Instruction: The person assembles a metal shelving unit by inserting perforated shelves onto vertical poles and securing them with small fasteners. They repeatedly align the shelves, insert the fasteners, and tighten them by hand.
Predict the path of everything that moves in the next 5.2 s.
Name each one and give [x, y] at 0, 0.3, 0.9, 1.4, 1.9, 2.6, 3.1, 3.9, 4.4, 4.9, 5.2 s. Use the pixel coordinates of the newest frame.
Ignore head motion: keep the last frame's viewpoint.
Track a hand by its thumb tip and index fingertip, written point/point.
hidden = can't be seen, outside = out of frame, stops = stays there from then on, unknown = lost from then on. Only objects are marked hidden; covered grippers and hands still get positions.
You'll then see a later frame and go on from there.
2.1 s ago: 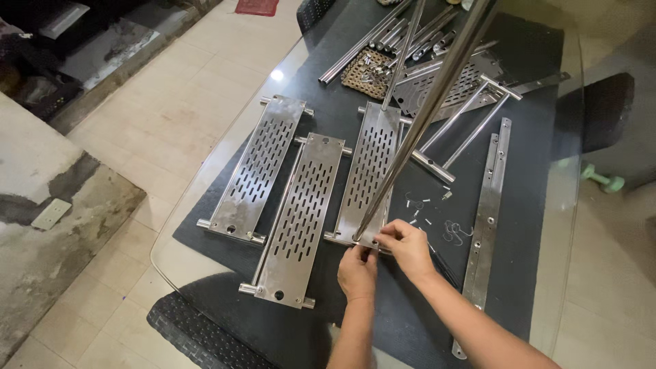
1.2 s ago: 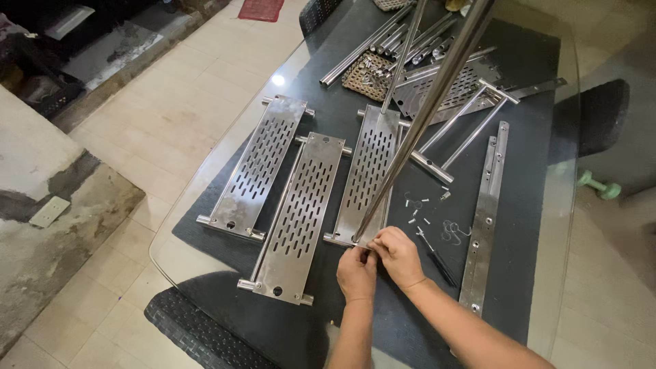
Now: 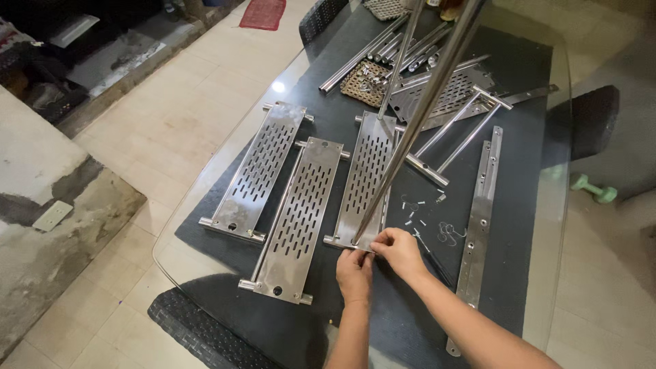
black-handled screwdriver: [433, 260] [433, 260] [433, 260] [433, 260] [418, 253] [398, 243] [391, 243] stops
left hand: [372, 253]/[368, 250] [374, 251]/[368, 252] [372, 252]/[368, 252] [369, 258]/[365, 253] [366, 277]/[371, 250] [365, 282]/[378, 251] stops
right hand: [374, 246]/[377, 245] [372, 245]/[376, 243] [375, 245]/[380, 244] [376, 247]/[380, 246] [407, 257]/[410, 247] [422, 258]/[404, 240] [416, 258]/[399, 242] [409, 254]/[396, 242] [416, 247]/[399, 236] [416, 252]/[398, 238] [416, 253]/[398, 240]

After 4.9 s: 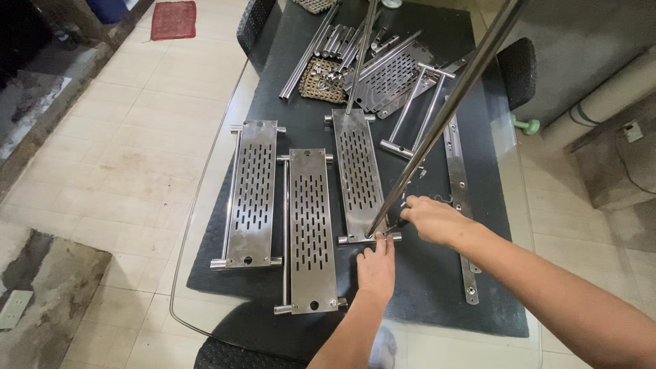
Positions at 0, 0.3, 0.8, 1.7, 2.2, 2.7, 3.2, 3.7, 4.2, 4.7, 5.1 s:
right hand: [427, 226]/[405, 218] [427, 227]/[406, 220] [404, 225]/[384, 208] [402, 225]/[391, 207] [402, 228]/[385, 211] [403, 227]/[395, 213] [400, 227]/[392, 214] [399, 226]/[389, 221] [401, 231]/[389, 222] [397, 227]/[387, 215] [396, 226]/[401, 219]

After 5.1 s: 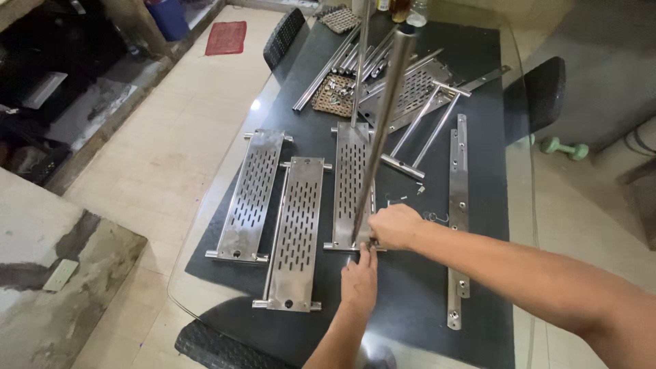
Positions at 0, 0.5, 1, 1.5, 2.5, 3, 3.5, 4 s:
small steel connector: hidden hidden hidden [419, 194] [344, 281] [327, 275] [323, 266] [340, 247]
small silver screw: hidden hidden hidden hidden [346, 283] [331, 278] [343, 273] [348, 250]
left hand: [364, 279]/[369, 248] [381, 263]/[382, 244] [406, 206]/[403, 202] [421, 198]/[415, 194] [340, 289]/[339, 285] [325, 279]/[329, 274] [321, 269]/[319, 265] [336, 239]/[336, 242]
right hand: [377, 241]/[385, 235] [411, 262]/[413, 247] [400, 274]/[402, 252] [425, 267]/[427, 257] [352, 283]/[349, 283] [341, 279]/[333, 275] [353, 275]/[350, 275] [349, 248]/[351, 251]

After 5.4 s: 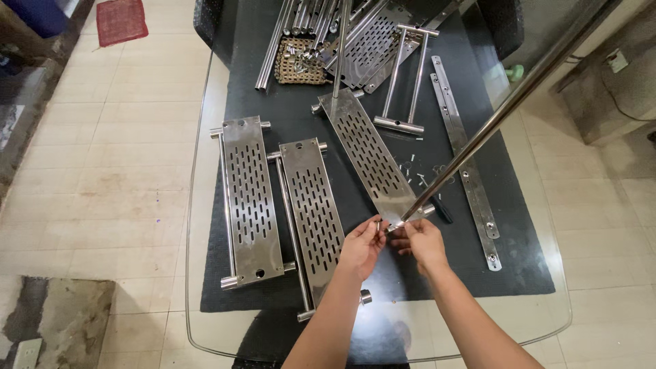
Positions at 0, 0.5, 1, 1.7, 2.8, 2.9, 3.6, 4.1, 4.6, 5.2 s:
black-handled screwdriver: [439, 205] [439, 205] [439, 205] [439, 205] [439, 205] [439, 205] [439, 205] [439, 205] [439, 205] [466, 213]
left hand: [372, 223]/[378, 218] [375, 224]/[375, 219] [384, 233]/[379, 224] [390, 234]/[386, 228] [391, 232]/[378, 208] [390, 233]/[378, 208] [391, 232]/[376, 208] [391, 231]/[376, 207] [391, 231]/[378, 210] [387, 232]/[384, 217]
right hand: [407, 223]/[403, 226] [410, 230]/[407, 234] [408, 226]/[405, 229] [404, 224]/[401, 228] [401, 223]/[403, 223] [399, 222]/[402, 221] [393, 222]/[399, 222] [393, 223]/[398, 222] [427, 225]/[427, 218] [477, 221]/[476, 212]

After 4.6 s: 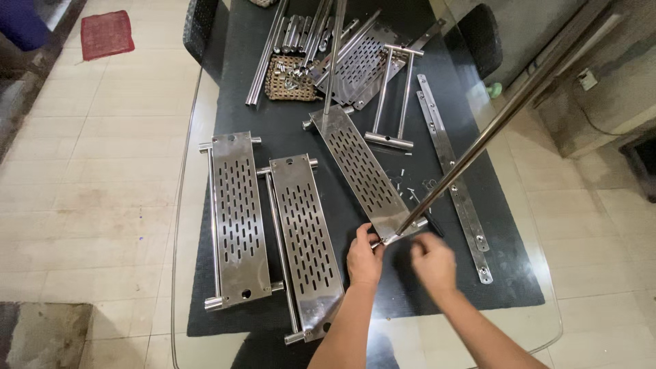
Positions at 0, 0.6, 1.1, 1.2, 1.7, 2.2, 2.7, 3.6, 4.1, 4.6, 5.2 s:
black-handled screwdriver: [429, 219] [454, 229] [410, 234] [410, 234] [409, 235] [394, 244] stops
right hand: [417, 241]/[417, 233] [466, 237]/[464, 228] [431, 238]/[413, 227] [433, 237]/[413, 227] [432, 236]/[409, 226] [405, 235]/[395, 230] [397, 236]/[397, 226] [404, 234]/[392, 226] [398, 238]/[386, 229] stops

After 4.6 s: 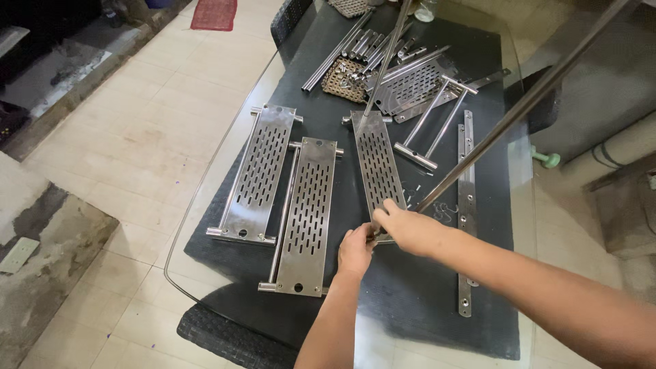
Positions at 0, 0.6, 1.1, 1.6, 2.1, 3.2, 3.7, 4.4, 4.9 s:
perforated steel shelf with two upright poles: [378, 171] [379, 170] [379, 171] [378, 172] [380, 173] [402, 171] [400, 168] [351, 144] [351, 144]
perforated steel shelf with side rail: [308, 212] [308, 212] [308, 212] [308, 212] [308, 212] [308, 212] [308, 212] [310, 218] [322, 161]
black-handled screwdriver: [380, 229] [380, 227] [379, 230] hidden hidden [427, 251] [430, 256] stops
left hand: [373, 243]/[373, 228] [373, 242]/[373, 227] [373, 243]/[372, 228] [372, 243]/[372, 228] [371, 243]/[371, 230] [352, 237]/[350, 217] [372, 214]/[366, 205] [282, 205]/[278, 194] [287, 190]/[293, 185]
right hand: [393, 231]/[382, 223] [391, 232]/[381, 221] [392, 230]/[383, 221] [387, 232]/[381, 225] [382, 235]/[383, 226] [423, 267]/[434, 251] [376, 242]/[384, 218] [323, 245]/[322, 244] [351, 197]/[352, 190]

